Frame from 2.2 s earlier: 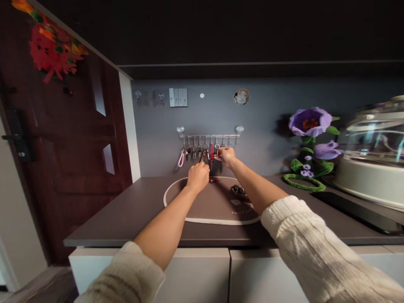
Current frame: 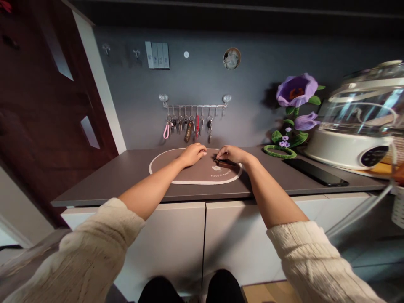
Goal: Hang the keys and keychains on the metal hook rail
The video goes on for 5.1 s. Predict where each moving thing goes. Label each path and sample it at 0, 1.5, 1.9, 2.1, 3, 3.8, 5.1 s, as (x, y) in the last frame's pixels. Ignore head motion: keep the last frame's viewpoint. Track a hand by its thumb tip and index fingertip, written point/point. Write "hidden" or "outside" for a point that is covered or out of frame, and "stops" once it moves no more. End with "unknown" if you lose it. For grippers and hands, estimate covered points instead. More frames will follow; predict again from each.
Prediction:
black keys with brown leather strap: (220, 161) (213, 156) (212, 149) (212, 148) (214, 136) (217, 125) (215, 127)
left hand: (206, 153)/(207, 152) (212, 147)/(210, 150) (208, 140)/(206, 142) (208, 140)/(206, 141) (204, 141)/(203, 142) (200, 145)/(202, 147) (194, 146)/(197, 148)
right hand: (217, 160)/(216, 161) (211, 142)/(212, 145) (211, 143)/(212, 143) (212, 141)/(212, 142) (218, 127)/(219, 130) (220, 113)/(221, 116) (212, 134)/(211, 134)

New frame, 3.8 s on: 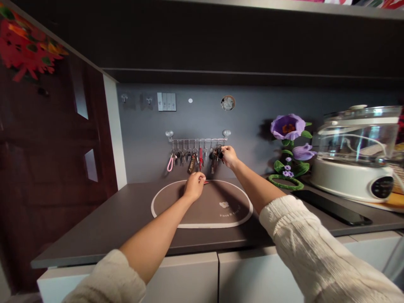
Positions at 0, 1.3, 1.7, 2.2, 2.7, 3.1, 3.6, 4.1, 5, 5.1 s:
key with red tag: hidden hidden (199, 184) (199, 184) (198, 188) (200, 186) (201, 184) (201, 181) (223, 163) (227, 159)
left hand: (203, 178)/(206, 180) (198, 179)/(200, 180) (192, 180)/(195, 181) (193, 182)/(195, 181) (192, 182)/(196, 180) (198, 181)/(200, 181) (201, 181)/(202, 182) (201, 175)/(201, 175) (208, 184)/(208, 179) (208, 185)/(208, 180)
right hand: (221, 146)/(222, 148) (215, 167)/(214, 166) (204, 188)/(204, 187) (200, 188)/(200, 186) (197, 191)/(200, 190) (200, 187)/(203, 187) (201, 179)/(203, 181) (202, 175)/(204, 176) (225, 156)/(226, 159) (227, 153)/(229, 155)

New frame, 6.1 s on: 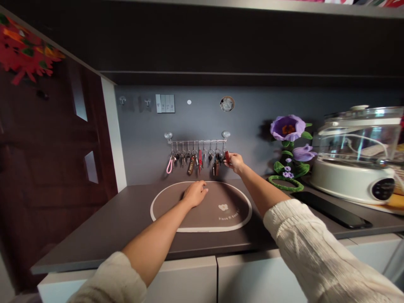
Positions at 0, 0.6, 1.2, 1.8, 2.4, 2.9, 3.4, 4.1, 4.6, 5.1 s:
keychain with pink loop strap: (170, 165) (170, 165) (170, 165) (170, 165) (171, 159) (179, 157) (177, 168) (174, 187) (177, 207) (173, 208)
small bunch of black-headed keys: (177, 158) (177, 158) (177, 158) (177, 158) (178, 157) (184, 155) (183, 161) (181, 171) hidden hidden
bunch of silver keys: (183, 159) (183, 159) (183, 159) (183, 159) (183, 159) (188, 158) (186, 164) (184, 174) hidden hidden
bunch of dark and silver keys: (188, 158) (188, 158) (188, 158) (188, 158) (188, 158) (192, 158) (190, 166) (186, 179) hidden hidden
key ring with black and silver keys: (210, 158) (210, 158) (210, 158) (210, 158) (210, 158) (210, 157) (213, 150) (218, 172) hidden hidden
black keys with brown leather strap: (217, 163) (217, 163) (217, 163) (217, 163) (217, 159) (214, 156) (216, 151) (226, 181) (226, 191) (226, 191)
key with red tag: (227, 157) (224, 158) (224, 158) (224, 158) (225, 155) (220, 154) (226, 143) (220, 174) (213, 191) (213, 191)
left hand: (207, 189)/(207, 186) (202, 191)/(198, 180) (180, 213)/(159, 177) (178, 207)/(156, 179) (180, 158)/(167, 153) (191, 151)/(183, 152) unknown
right hand: (226, 155)/(226, 155) (219, 183)/(220, 180) (209, 205)/(220, 172) (211, 206)/(218, 175) (218, 157)/(229, 151) (210, 151)/(218, 152) (215, 140)/(224, 143) (214, 178)/(215, 172) (199, 163)/(211, 155) (194, 154)/(195, 153)

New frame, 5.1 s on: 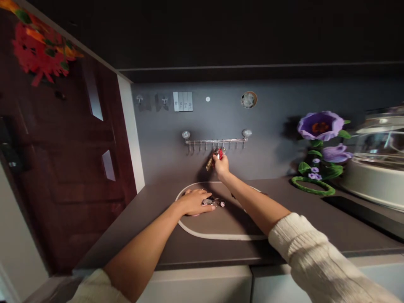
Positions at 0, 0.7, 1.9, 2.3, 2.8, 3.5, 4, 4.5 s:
keychain with pink loop strap: (197, 212) (199, 209) (199, 209) (199, 209) (199, 209) (199, 209) (202, 205) (205, 205)
keychain with patterned brown strap: (210, 163) (211, 192) hidden hidden hidden hidden hidden hidden
keychain with long red fob: (220, 154) (215, 189) stops
left hand: (215, 208)/(213, 194) (212, 199)/(206, 201) (180, 186)/(186, 210) (195, 182)/(191, 204) (198, 182)/(198, 183) (203, 194)/(202, 195) (203, 190)/(203, 192) (207, 190)/(207, 189)
right hand: (213, 154)/(213, 154) (215, 181)/(215, 177) (258, 182)/(260, 208) (243, 182)/(244, 207) (211, 183)/(210, 182) (214, 205)/(214, 206) (212, 200)/(213, 200) (211, 185)/(212, 185)

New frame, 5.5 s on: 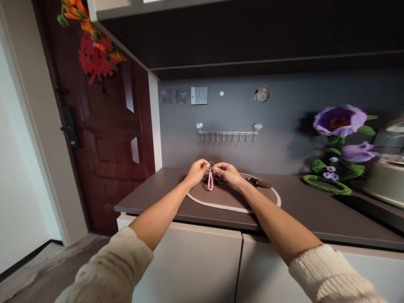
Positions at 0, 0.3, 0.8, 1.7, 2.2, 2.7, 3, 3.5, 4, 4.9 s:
keychain with pink loop strap: (210, 179) (209, 179) (207, 169) (198, 149) stops
left hand: (210, 165)/(210, 167) (210, 164)/(210, 167) (199, 161)/(200, 166) (195, 160)/(196, 164) (195, 160)/(196, 164) (195, 160)/(195, 164) (195, 161)/(196, 164) (201, 167)/(203, 169) (206, 176)/(209, 176) (210, 175)/(211, 178)
right hand: (214, 168)/(214, 169) (215, 166)/(216, 168) (213, 155)/(216, 158) (205, 138)/(204, 140) unknown

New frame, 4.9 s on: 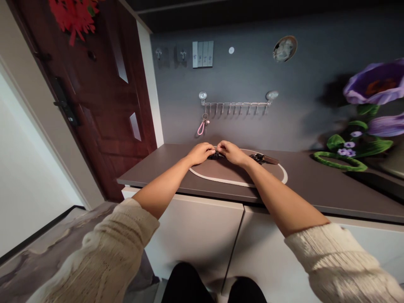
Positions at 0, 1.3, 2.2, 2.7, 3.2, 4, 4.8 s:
small bunch of black-headed keys: (215, 155) (216, 148) (211, 117) (211, 119) stops
left hand: (215, 151)/(216, 154) (214, 143)/(215, 145) (203, 140)/(204, 145) (203, 140)/(205, 145) (203, 141)/(204, 145) (205, 149)/(209, 149) (208, 154)/(210, 155)
right hand: (219, 150)/(218, 152) (219, 141)/(219, 143) (213, 113)/(213, 113) (213, 113)/(213, 113) (215, 117)/(214, 117) (218, 148)/(218, 146) (216, 154)/(216, 158)

